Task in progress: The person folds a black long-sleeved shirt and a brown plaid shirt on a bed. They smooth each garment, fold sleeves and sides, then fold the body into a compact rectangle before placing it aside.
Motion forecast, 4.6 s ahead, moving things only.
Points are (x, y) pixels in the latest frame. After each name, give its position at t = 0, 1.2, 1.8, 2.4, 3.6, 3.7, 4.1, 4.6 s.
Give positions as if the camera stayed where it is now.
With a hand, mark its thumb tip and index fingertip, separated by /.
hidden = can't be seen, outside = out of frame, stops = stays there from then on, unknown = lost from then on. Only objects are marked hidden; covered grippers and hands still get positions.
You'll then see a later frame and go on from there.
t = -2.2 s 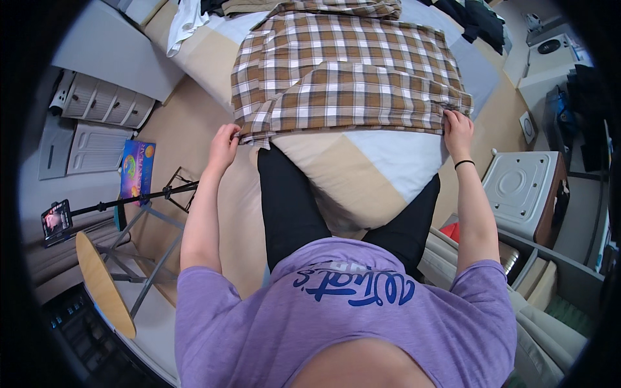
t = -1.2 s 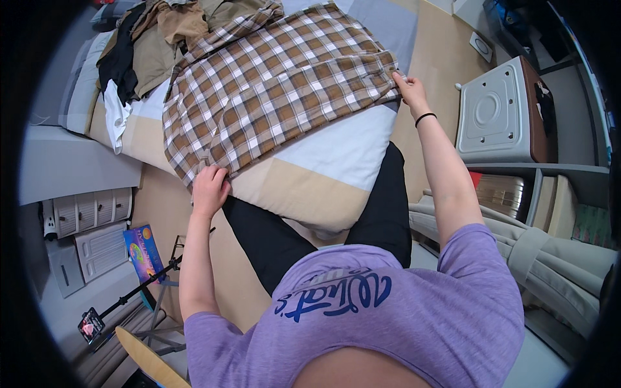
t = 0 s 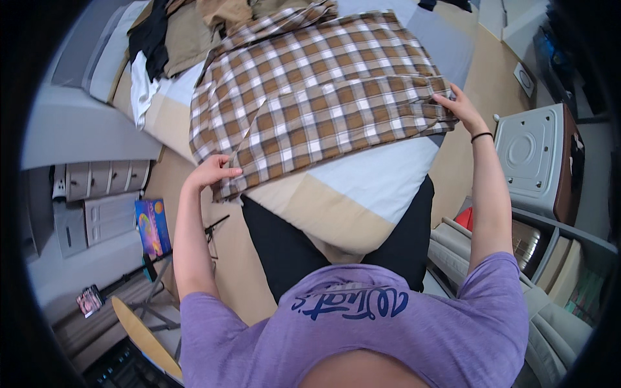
brown plaid shirt: (315, 95) (305, 90) (315, 95) (301, 103) (296, 122) (301, 122) (313, 122) (321, 121)
left hand: (241, 170)/(236, 170) (291, 137)/(276, 117) (229, 67)/(209, 55) (200, 70)/(207, 77) (265, 157)/(266, 153) (266, 159)/(267, 154) (222, 120)/(215, 108) (216, 126)/(213, 110)
right hand: (433, 93)/(438, 80) (386, 114)/(382, 91) (383, 25)/(380, 16) (398, 40)/(390, 37) (425, 39)/(425, 28) (433, 73)/(429, 60) (439, 125)/(435, 113) (447, 95)/(442, 78)

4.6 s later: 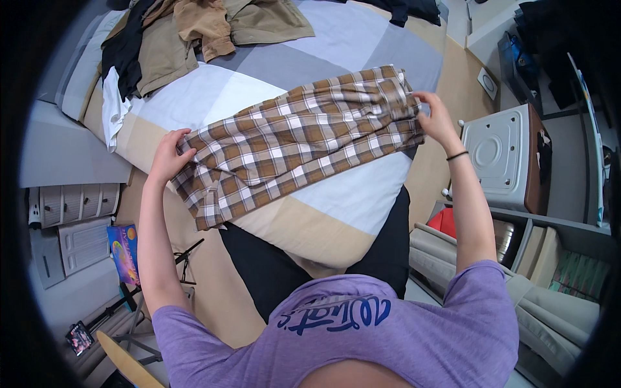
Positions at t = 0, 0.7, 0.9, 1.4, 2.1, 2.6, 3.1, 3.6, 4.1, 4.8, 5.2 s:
brown plaid shirt: (299, 142) (294, 143) (292, 142) (291, 142) (287, 145) (283, 142) (284, 140) (276, 148) (279, 146) (273, 148) (293, 142)
left hand: (192, 149)/(187, 132) (181, 145)/(179, 147) (182, 148)/(179, 146) (194, 141)/(184, 132) (226, 146)/(222, 138) (201, 141)/(197, 129) (204, 140)/(203, 130) (211, 176)/(210, 156) (175, 155)/(175, 152) (225, 142)/(215, 121) (221, 153)/(213, 133)
right hand: (418, 110)/(414, 94) (384, 86)/(390, 84) (389, 66)/(393, 70) (391, 67)/(395, 66) (388, 72)/(397, 64) (297, 152)/(303, 141) (261, 187)/(261, 183) (285, 134)/(279, 112) (287, 134)/(280, 112) (286, 133)/(278, 113) (349, 102)/(352, 82)

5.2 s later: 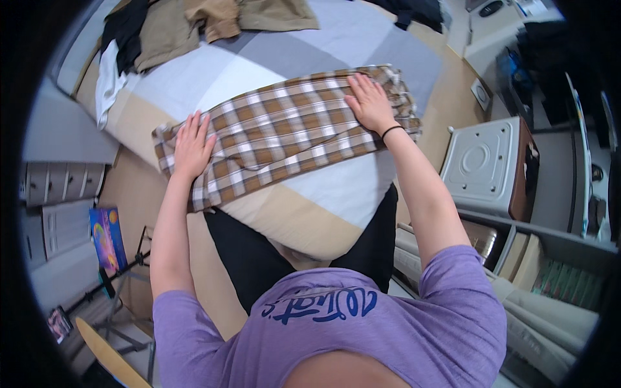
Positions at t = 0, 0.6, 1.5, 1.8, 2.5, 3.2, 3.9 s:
brown plaid shirt: (286, 131) (299, 126) (291, 126) (286, 126) (284, 124) (231, 133) (244, 132)
left hand: (213, 137)/(207, 115) (263, 136)/(253, 115) (250, 132)/(237, 113) (221, 145)/(203, 132) (346, 134)/(340, 118) (264, 118)/(266, 118) (276, 128)/(262, 115)
right hand: (346, 96)/(351, 78) (360, 97)/(367, 79) (347, 102)/(351, 83) (371, 100)/(380, 83) (399, 86)/(398, 84) (272, 128)/(278, 102) (344, 119)/(352, 104)

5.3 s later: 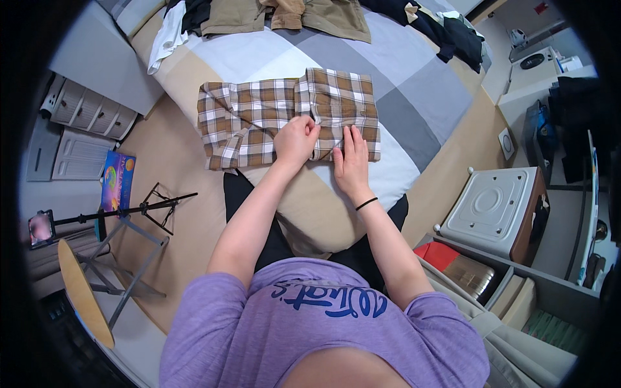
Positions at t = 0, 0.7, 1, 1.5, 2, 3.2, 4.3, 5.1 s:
brown plaid shirt: (287, 114) (284, 117) (283, 117) (294, 118) (283, 122) (302, 124) (297, 128) (293, 129)
left hand: (318, 127)/(310, 128) (314, 110)/(304, 103) (326, 109)/(301, 85) (304, 95)/(281, 77) (329, 122)/(319, 98) (346, 119)/(329, 109) (346, 134)/(334, 109) (342, 164)/(343, 152)
right hand: (336, 148)/(348, 127) (333, 136)/(340, 114) (329, 135)/(337, 113) (330, 128)/(336, 106) (367, 108)/(374, 102) (389, 129)/(388, 132) (382, 111)/(394, 104) (296, 97)/(303, 101)

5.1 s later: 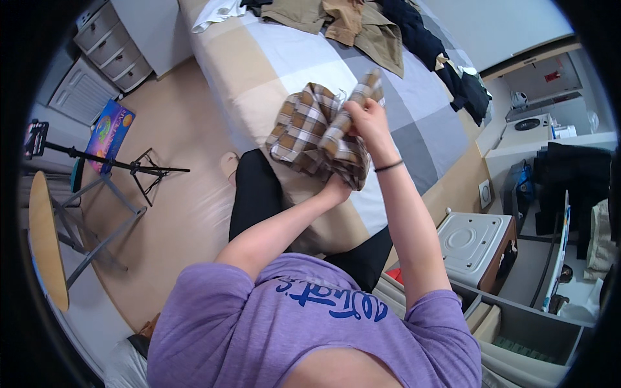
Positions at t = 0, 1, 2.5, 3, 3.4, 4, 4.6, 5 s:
brown plaid shirt: (325, 131) (358, 131) (359, 180) (357, 186) (360, 185) (360, 182) (355, 181) (360, 181)
left hand: (355, 175)/(357, 165) (320, 110)/(298, 83) (347, 134)/(339, 126) (329, 197)/(320, 188) (321, 204)/(317, 203) (314, 168)/(308, 165) (334, 130)/(332, 121) (330, 185)/(320, 176)
right hand: (348, 104)/(349, 109) (391, 129)/(385, 124) (402, 171)/(399, 173) (343, 134)/(345, 127) (342, 137)/(345, 132) (405, 132)/(405, 134) (394, 173)/(396, 175) (389, 203)/(392, 208)

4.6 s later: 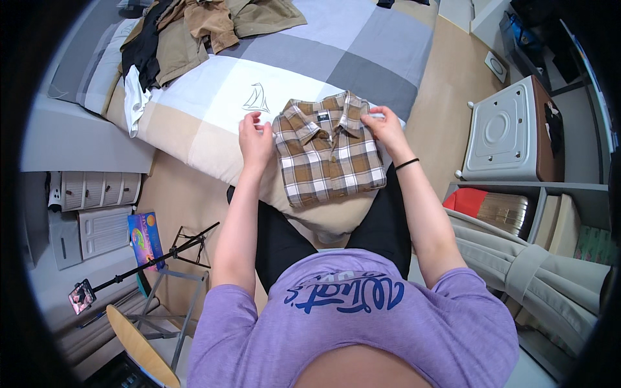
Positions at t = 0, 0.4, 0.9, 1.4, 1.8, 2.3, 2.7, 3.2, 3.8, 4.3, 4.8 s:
left hand: (270, 124)/(263, 118) (297, 175)/(285, 172) (303, 197)/(294, 193) (284, 129)/(285, 133) (281, 131)/(278, 135) (284, 127)/(282, 125) (282, 135)/(273, 129) (302, 143)/(286, 122) (296, 153)/(276, 137) (306, 187)/(299, 179) (325, 174)/(312, 150)
right hand: (361, 115)/(367, 114) (370, 150)/(379, 153) (373, 175)/(381, 173) (358, 109)/(363, 109) (358, 105)/(367, 108) (365, 103)/(368, 99) (360, 110)/(365, 104) (345, 129)/(354, 106) (356, 139)/(367, 116) (363, 170)/(378, 157) (341, 133)/(337, 128)

